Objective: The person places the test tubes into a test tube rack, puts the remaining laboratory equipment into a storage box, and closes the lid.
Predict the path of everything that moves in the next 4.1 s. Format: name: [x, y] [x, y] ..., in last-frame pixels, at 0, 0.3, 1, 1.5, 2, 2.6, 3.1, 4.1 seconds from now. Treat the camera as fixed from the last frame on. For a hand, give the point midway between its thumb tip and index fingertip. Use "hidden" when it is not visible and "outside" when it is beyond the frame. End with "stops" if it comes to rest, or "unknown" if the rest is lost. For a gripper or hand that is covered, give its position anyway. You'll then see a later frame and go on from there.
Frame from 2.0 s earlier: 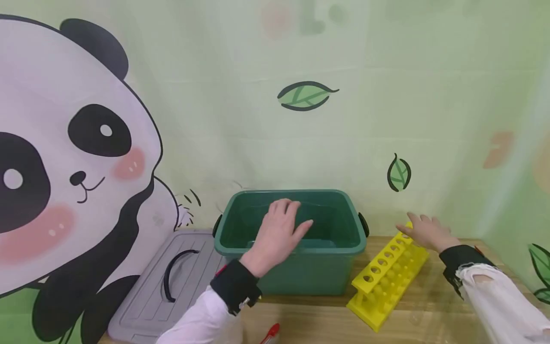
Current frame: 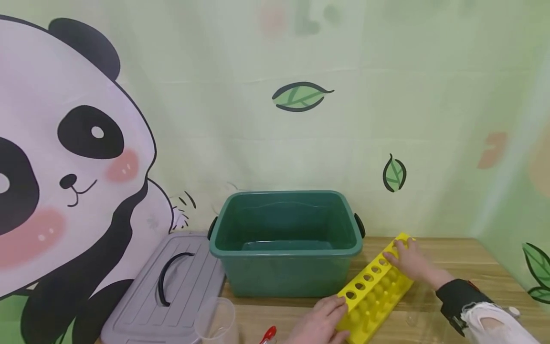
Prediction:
yellow test tube rack: [376, 290] [370, 294] [360, 299] [354, 303] [349, 307] [348, 309] stops
left hand: [342, 308] [335, 304] [318, 300] [308, 300] [300, 298] [293, 294] [290, 293] [289, 286]
right hand: [377, 243] [373, 249] [368, 254] [365, 258] [365, 265] [376, 272] [379, 277] [379, 280]

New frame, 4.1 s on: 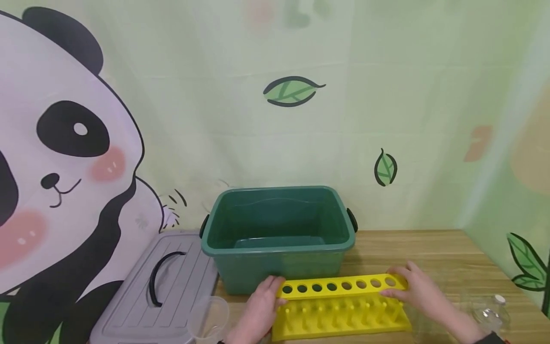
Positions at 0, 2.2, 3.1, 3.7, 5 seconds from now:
clear test tube: hidden hidden [414, 252] [399, 225] [333, 237]

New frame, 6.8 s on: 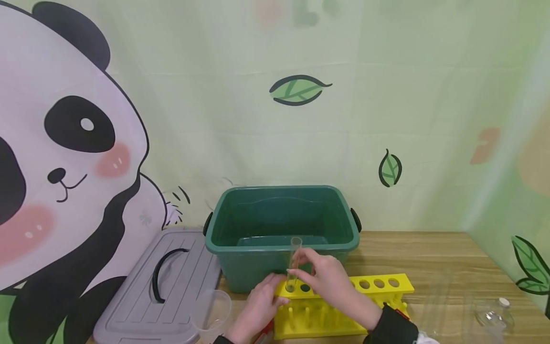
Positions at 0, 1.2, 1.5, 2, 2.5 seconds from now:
clear test tube: [292, 273] [290, 285] stops
right hand: [288, 260] [285, 267] [286, 267] [312, 257] [378, 219]

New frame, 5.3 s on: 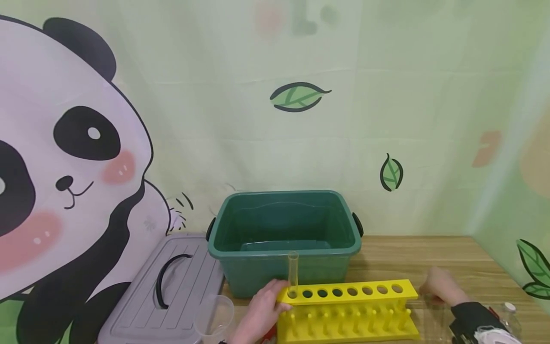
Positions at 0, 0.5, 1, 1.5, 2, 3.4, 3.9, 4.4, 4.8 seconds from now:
clear test tube: [433, 310] [433, 310] [430, 308] [429, 299] [430, 280] [387, 243] [367, 243] [351, 247] [339, 251]

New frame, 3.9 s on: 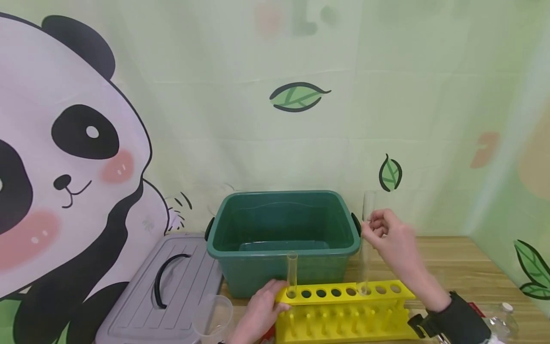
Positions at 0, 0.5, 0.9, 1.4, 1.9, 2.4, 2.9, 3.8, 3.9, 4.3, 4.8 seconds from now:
clear test tube: [366, 244] [351, 248] [338, 251] [325, 255] [315, 263] [309, 274] [308, 277] [306, 282] [306, 284] [307, 289] [307, 289]
right hand: [356, 220] [342, 226] [331, 233] [319, 238] [310, 247] [304, 255] [302, 258] [300, 265] [300, 267] [301, 269] [303, 273]

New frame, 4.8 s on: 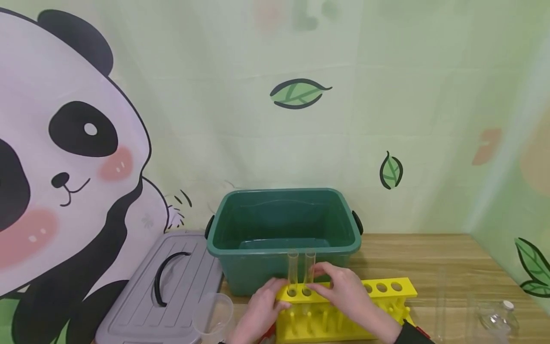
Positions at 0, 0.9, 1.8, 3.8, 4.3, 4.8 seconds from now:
clear test tube: [441, 302] [441, 302] [441, 302] [441, 302] [436, 289] [433, 279]
right hand: [304, 271] [344, 252] [404, 241] unknown

